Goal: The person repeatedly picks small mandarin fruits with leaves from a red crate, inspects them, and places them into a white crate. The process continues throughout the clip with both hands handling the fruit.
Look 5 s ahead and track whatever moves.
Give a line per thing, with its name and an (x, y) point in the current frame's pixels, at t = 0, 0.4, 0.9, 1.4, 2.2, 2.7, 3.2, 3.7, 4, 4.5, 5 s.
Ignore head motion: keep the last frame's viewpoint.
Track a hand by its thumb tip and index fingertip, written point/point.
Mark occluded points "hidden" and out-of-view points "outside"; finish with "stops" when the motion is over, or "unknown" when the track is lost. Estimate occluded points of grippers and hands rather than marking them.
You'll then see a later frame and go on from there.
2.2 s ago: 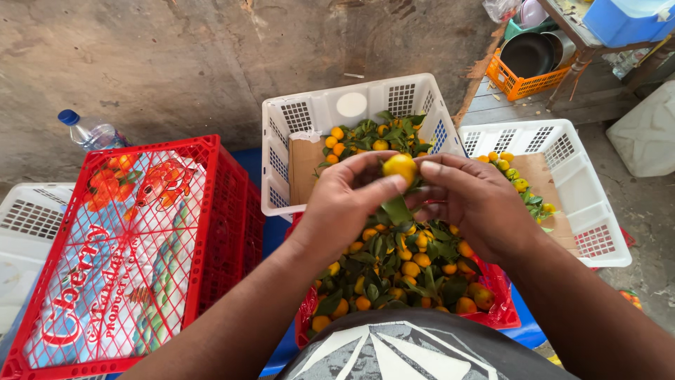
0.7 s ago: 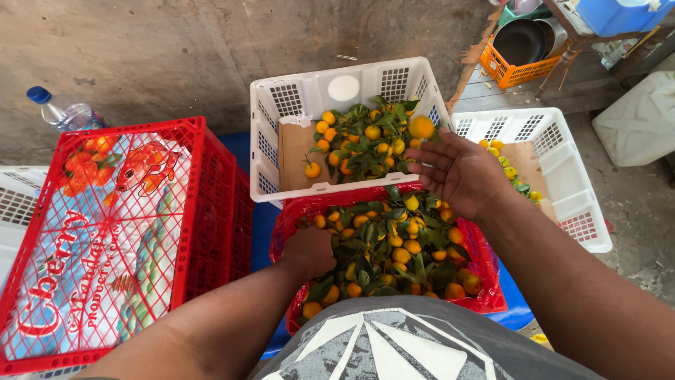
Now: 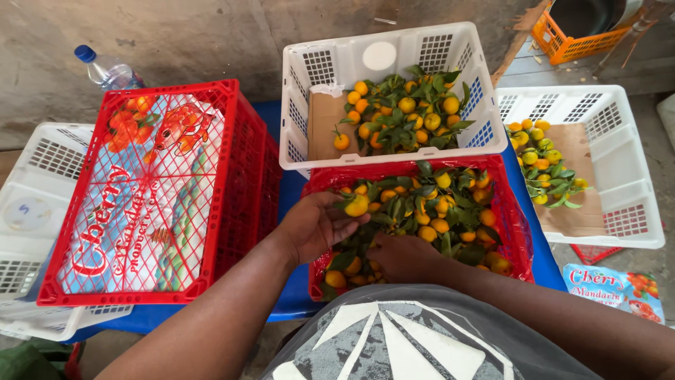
yellow mandarin with a leaf: (358, 206) (368, 198) (386, 188) (415, 191) (572, 235) stops
orange mandarin: hidden (387, 237) (439, 183) (442, 196) hidden hidden hidden hidden hidden hidden hidden
orange mandarin: hidden hidden hidden hidden hidden (446, 247) (470, 204) (465, 156) (475, 135) (457, 143) hidden
leafy bunch of orange mandarins: hidden hidden hidden hidden hidden (400, 227) (413, 180) (376, 170) (375, 178) (377, 173) (395, 158)
orange mandarin: hidden hidden hidden hidden hidden (349, 234) (372, 198) (353, 195) (352, 202) (355, 201) (370, 194)
left hand: (339, 196)/(358, 198) (350, 195)/(366, 191) (365, 177)/(385, 179) (387, 172)/(398, 204) (358, 273)/(357, 254) (346, 217)/(354, 223) (394, 164)/(403, 172) (351, 156)/(366, 161) (350, 164)/(366, 167) (349, 158)/(369, 163) (368, 136)/(383, 158)
right hand: (384, 275)/(369, 262) (389, 242)/(389, 226) (464, 175)/(434, 181) (409, 201)/(415, 181) (396, 272)/(376, 256) (417, 235)/(407, 226) (452, 184)/(427, 174) (458, 176)/(455, 141) (504, 142)/(476, 105) (483, 125)/(450, 141) (407, 188)/(409, 149)

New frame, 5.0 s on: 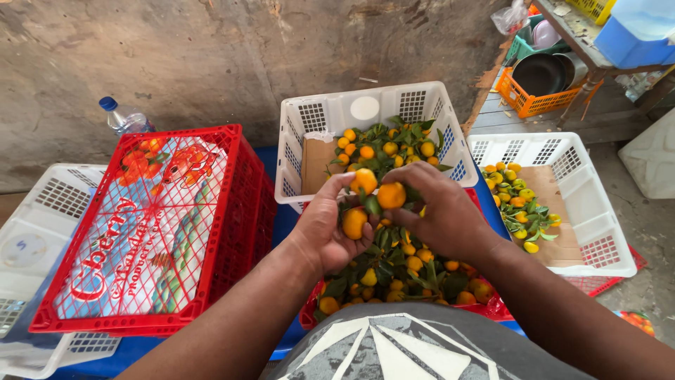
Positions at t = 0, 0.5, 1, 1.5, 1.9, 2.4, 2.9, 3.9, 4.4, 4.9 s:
leafy bunch of orange mandarins: (377, 190) (398, 162) (397, 167) (424, 152) hidden hidden hidden hidden hidden hidden
orange mandarin: (355, 223) (355, 203) (354, 180) (360, 189) (367, 184) hidden hidden hidden hidden hidden
yellow-green mandarin with a leaf: hidden hidden hidden hidden hidden hidden hidden (492, 195) (460, 179) (430, 174)
leafy sprig of yellow and orange mandarins: hidden hidden hidden hidden hidden hidden hidden (333, 291) (343, 248) (352, 224)
left hand: (353, 172)/(367, 191) (374, 173)/(372, 150) (385, 176)/(384, 160) (346, 179)/(371, 180) (348, 163)/(383, 189) (345, 308)/(341, 302) (335, 307)/(335, 294) (349, 297)/(344, 284) (332, 224)/(346, 232) (330, 206)/(357, 210)
right hand: (388, 215)/(388, 181) (429, 169)/(409, 158) (426, 164)/(401, 158) (430, 128)/(413, 141) (371, 202)/(363, 168) (386, 234)/(391, 242) (391, 300)/(394, 282) (504, 177)/(478, 180) (473, 184)/(457, 170) (451, 165)/(423, 177)

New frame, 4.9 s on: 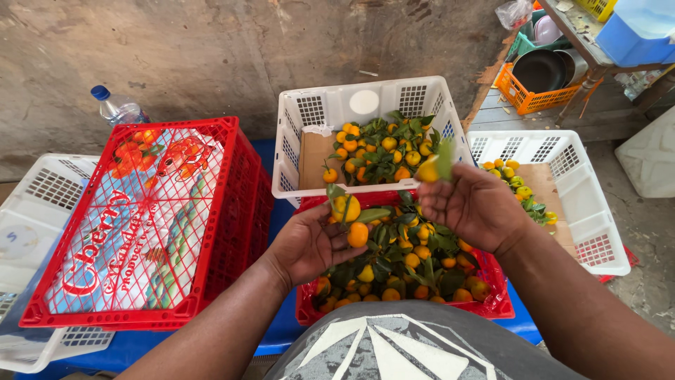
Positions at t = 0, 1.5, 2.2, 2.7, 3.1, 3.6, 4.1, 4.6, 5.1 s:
leafy sprig of yellow and orange mandarins: (350, 220) (402, 195) hidden hidden hidden hidden hidden hidden hidden
greenish-yellow mandarin with leaves: hidden hidden (376, 267) (392, 225) (525, 167) (525, 240) stops
left hand: (328, 201)/(355, 205) (331, 168)/(341, 200) (380, 273)/(367, 264) (355, 222)/(365, 243) (348, 288)/(354, 272) (351, 267)/(341, 247) (331, 247)/(334, 235) (327, 223)/(341, 232) (325, 225)/(336, 233)
right hand: (451, 160)/(423, 173) (401, 185)/(393, 180) (394, 253)/(394, 242) (393, 236)/(402, 215) (520, 169)/(492, 179) (371, 294)/(372, 287) (367, 295)/(369, 281) (374, 269)/(379, 272) (354, 285)/(369, 283)

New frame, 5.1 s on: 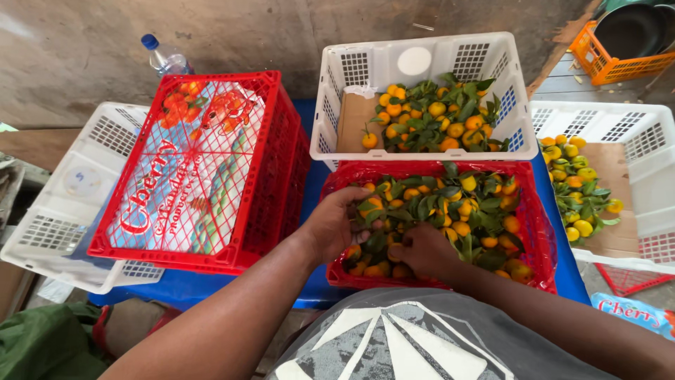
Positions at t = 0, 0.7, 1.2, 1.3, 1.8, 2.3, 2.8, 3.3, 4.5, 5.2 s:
orange mandarin with leaves: (370, 209) (396, 183) (424, 176) (430, 175) (467, 147) (487, 108) hidden hidden hidden hidden
yellow-orange mandarin: (397, 252) (439, 182) hidden hidden hidden hidden hidden hidden hidden hidden
orange mandarin with a leaf: hidden hidden hidden hidden hidden hidden hidden (389, 217) (426, 195) (424, 215)
yellow mandarin with leaves: hidden hidden hidden hidden hidden hidden hidden (411, 209) (455, 190) (456, 196)
greenish-orange mandarin: hidden hidden hidden hidden hidden hidden hidden (452, 226) (471, 234) hidden
left hand: (365, 190)/(375, 199) (424, 186)/(428, 183) (388, 133)/(438, 161) (386, 127)/(442, 163) (398, 208)/(393, 215) (379, 272)/(373, 262) (378, 274)/(371, 262) (381, 216)/(388, 210) (433, 180)/(427, 176) (434, 196)/(421, 192)
right hand: (388, 253)/(403, 252) (456, 169)/(457, 194) (460, 178)/(454, 162) (434, 187)/(432, 167) (493, 148)/(468, 147) (502, 108)/(481, 124) (422, 283)/(411, 266) (445, 210)/(419, 204) (467, 165)/(456, 205) (460, 177)/(449, 201)

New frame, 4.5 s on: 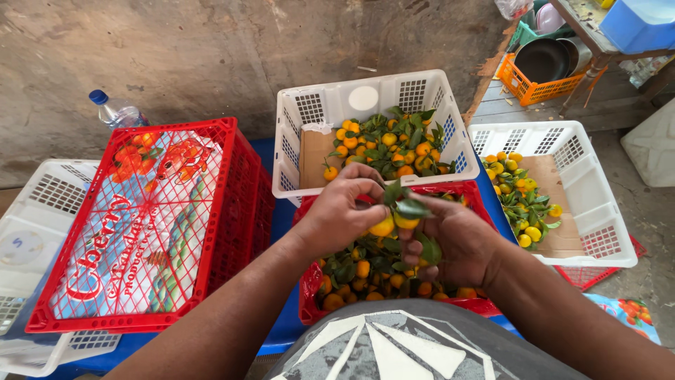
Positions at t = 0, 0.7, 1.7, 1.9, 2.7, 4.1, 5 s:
orange mandarin with a leaf: (381, 225) (382, 244) hidden hidden (372, 174) (390, 184) hidden
yellow mandarin with leaves: (406, 217) (409, 223) (404, 181) (405, 178) hidden hidden hidden
greenish-orange mandarin: (425, 258) hidden (438, 196) (440, 195) (428, 190) (418, 183) hidden
left hand: (385, 211)/(380, 207) (389, 225)/(377, 222) (368, 183)/(379, 178) (382, 179)/(394, 180) (362, 170)/(368, 167) (363, 166)/(380, 190) (290, 279)/(295, 260)
right hand: (413, 193)/(408, 232) (410, 204)/(404, 228) (405, 200)/(407, 172) (410, 197)/(406, 165) (440, 195)/(426, 163) (395, 195)/(401, 176) (320, 286)/(325, 281)

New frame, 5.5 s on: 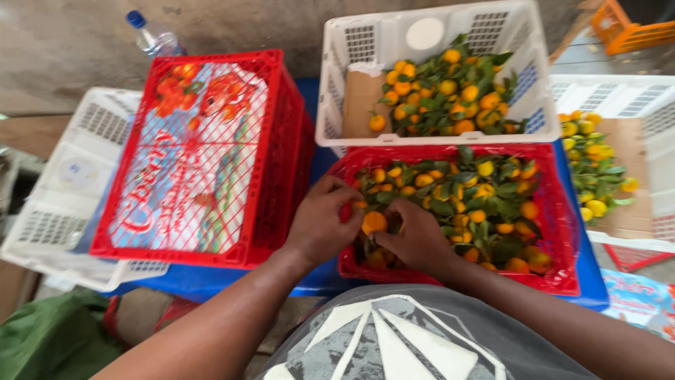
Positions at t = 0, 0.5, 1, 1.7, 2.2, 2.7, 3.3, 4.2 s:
orange mandarin with a small leaf: (373, 224) (450, 164) (481, 159) outside stops
orange mandarin with leaves: hidden hidden hidden hidden (414, 164) (430, 152) (483, 71) hidden
left hand: (360, 210)/(360, 198) (415, 167)/(431, 162) (418, 137)/(433, 158) (361, 220)/(366, 211) (401, 154)/(417, 170) (401, 143)/(428, 143) (359, 215)/(359, 206) (411, 156)/(430, 169)
right hand: (374, 235)/(388, 218) (429, 179)/(438, 147) (454, 170)/(459, 145) (495, 165)/(482, 168) (418, 186)/(421, 155) (448, 171)/(435, 132) (491, 91)/(458, 115) (432, 171)/(446, 138)

